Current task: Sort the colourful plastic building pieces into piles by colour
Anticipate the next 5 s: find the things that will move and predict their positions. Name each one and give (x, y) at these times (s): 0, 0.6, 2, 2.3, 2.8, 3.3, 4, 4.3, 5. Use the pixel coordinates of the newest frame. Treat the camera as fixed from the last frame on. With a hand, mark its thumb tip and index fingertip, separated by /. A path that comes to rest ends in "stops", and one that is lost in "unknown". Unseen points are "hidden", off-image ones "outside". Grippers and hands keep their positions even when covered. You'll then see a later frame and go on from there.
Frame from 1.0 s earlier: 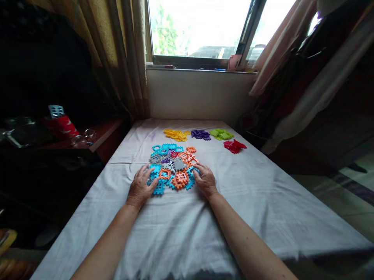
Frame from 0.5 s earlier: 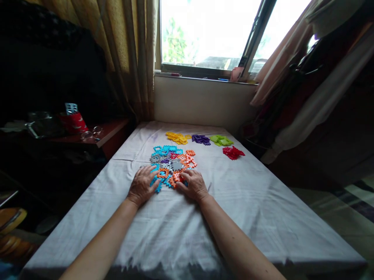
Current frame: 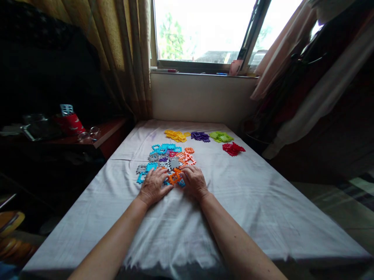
orange square piece: (175, 177) (208, 168) (208, 171) (208, 171) (208, 171) hidden hidden hidden hidden
orange lattice square piece: hidden (176, 181) (176, 181) (176, 181) (177, 181) (211, 168) (211, 171) stops
orange open frame piece: (163, 172) (163, 172) (163, 172) (163, 172) (163, 172) (163, 172) (171, 178) (173, 178) (220, 171)
left hand: (171, 186)/(170, 178) (171, 186)/(174, 177) (173, 186)/(176, 175) (171, 184)/(173, 182) (159, 175)/(157, 169) (162, 179)/(159, 171) (150, 170)/(151, 169) (156, 188)/(154, 172) (147, 174)/(148, 172)
right hand: (181, 172)/(180, 173) (208, 169)/(208, 171) (234, 167)/(236, 161) (201, 171)/(200, 166) (175, 189)/(178, 182) (210, 168)/(213, 166) (170, 184)/(172, 174) (172, 183)/(173, 175) (220, 171)/(219, 168)

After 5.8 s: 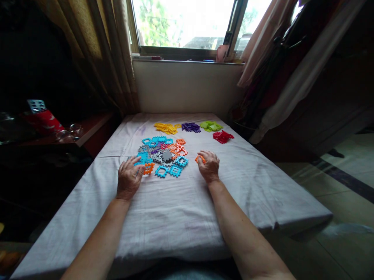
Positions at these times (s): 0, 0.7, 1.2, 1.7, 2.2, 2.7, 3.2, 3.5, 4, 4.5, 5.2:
orange toothed square piece: (148, 168) (188, 155) (212, 154) (211, 154) (211, 154) (211, 154) hidden hidden hidden hidden hidden
orange toothed piece: hidden hidden hidden hidden (169, 158) (182, 154) (202, 152) hidden hidden hidden hidden
orange building piece: hidden hidden hidden hidden hidden hidden (180, 142) (180, 142) (184, 142) (201, 146) hidden
orange hollow square piece: hidden hidden hidden hidden hidden hidden (182, 152) (182, 152) (182, 152) (182, 152) (194, 145)
left hand: (143, 167)/(145, 168) (166, 171)/(166, 161) (177, 178)/(179, 168) (171, 167)/(170, 156) (164, 171)/(163, 164) stops
right hand: (200, 157)/(196, 155) (192, 156)/(190, 153) (213, 155)/(214, 152) (195, 159)/(192, 155) (171, 165)/(171, 157) (182, 158)/(184, 154) (199, 156)/(202, 149) (187, 149)/(190, 144) (185, 145)/(187, 142) (196, 144)/(197, 143) (197, 144)/(197, 146)

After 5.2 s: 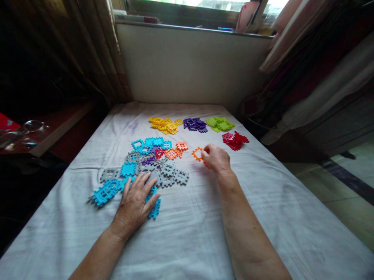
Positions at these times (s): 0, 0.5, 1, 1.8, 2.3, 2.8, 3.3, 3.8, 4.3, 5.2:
orange building piece: (177, 152) (177, 152) (177, 152) (177, 152) (199, 147) hidden hidden hidden hidden hidden
orange lattice piece: (171, 155) (171, 155) (171, 155) (171, 155) (171, 155) (171, 155) (178, 159) (206, 153) hidden hidden
right hand: (203, 153)/(203, 154) (201, 148)/(200, 146) (183, 151)/(180, 146) (178, 156)/(176, 147) (192, 152)/(196, 143) (185, 153)/(180, 148) (178, 162)/(179, 161) (207, 156)/(211, 146) (200, 148)/(206, 138) (199, 161)/(202, 148)

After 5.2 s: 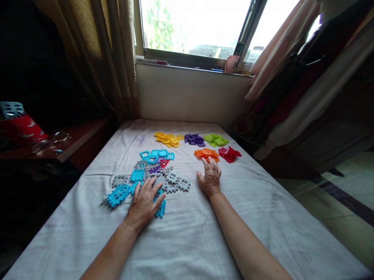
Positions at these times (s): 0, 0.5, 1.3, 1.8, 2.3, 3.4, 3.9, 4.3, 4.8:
red building piece: (164, 163) (164, 163) (164, 163) (164, 163) (166, 162) (226, 154) hidden hidden hidden
grey lattice square piece: (184, 185) (184, 185) (184, 185) (184, 185) (184, 185) (184, 185) (187, 183) (211, 173) (213, 173)
left hand: (163, 194)/(162, 184) (162, 194)/(162, 184) (162, 193)/(162, 184) (162, 193)/(163, 184) (162, 193)/(163, 184) (161, 190)/(160, 182) (153, 186)/(154, 181) (135, 180)/(137, 176) (122, 177)/(125, 174)
right hand: (199, 171)/(202, 159) (201, 172)/(204, 160) (201, 173)/(204, 161) (179, 163)/(175, 160) (169, 161)/(168, 159) (216, 166)/(212, 163) (184, 189)/(183, 182) (209, 176)/(211, 171) (211, 176)/(212, 172)

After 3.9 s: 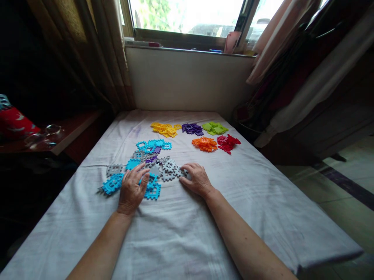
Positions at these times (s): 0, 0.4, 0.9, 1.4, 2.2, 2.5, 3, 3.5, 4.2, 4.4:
grey lattice square piece: (183, 172) (208, 162) (209, 161) (209, 162) (209, 162) (209, 162) (209, 162) hidden hidden hidden
grey toothed square piece: (170, 167) (170, 167) (170, 167) (170, 167) (173, 165) (172, 169) (213, 161) (211, 164) stops
left hand: (148, 176)/(150, 171) (129, 171)/(132, 167) (116, 168)/(120, 166) (116, 167)/(120, 165) (110, 166)/(117, 164) (112, 166)/(118, 165) (120, 169)/(124, 166) stops
right hand: (181, 178)/(180, 171) (206, 164)/(208, 159) (208, 165)/(209, 161) (177, 172)/(176, 165) (179, 169)/(181, 166) (180, 168)/(180, 174) (211, 158)/(214, 155) (202, 162)/(201, 158) (176, 170)/(176, 164) (180, 167)/(179, 167)

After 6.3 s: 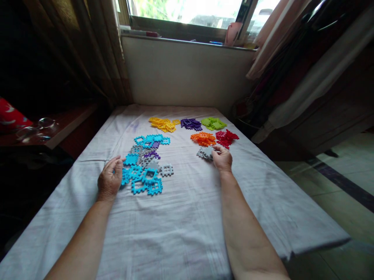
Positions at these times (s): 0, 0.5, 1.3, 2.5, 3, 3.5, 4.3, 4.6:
grey window square piece: (167, 170) (167, 170) (221, 156) hidden hidden hidden hidden hidden
grey solid square piece: (153, 166) (153, 166) (153, 166) (153, 166) (153, 167) (190, 155) (214, 159) (214, 159)
left hand: (120, 162)/(125, 160) (120, 162)/(124, 161) (120, 162)/(125, 161) (148, 182)/(150, 180) (154, 185)/(152, 178) (157, 193)/(158, 182) (150, 189)/(154, 180) (150, 188)/(152, 180)
right hand: (213, 151)/(211, 147) (176, 164)/(175, 159) (217, 156)/(224, 154) (198, 159)/(198, 155) (160, 173)/(157, 165) (193, 160)/(194, 156) (172, 164)/(169, 160) (153, 169)/(154, 163)

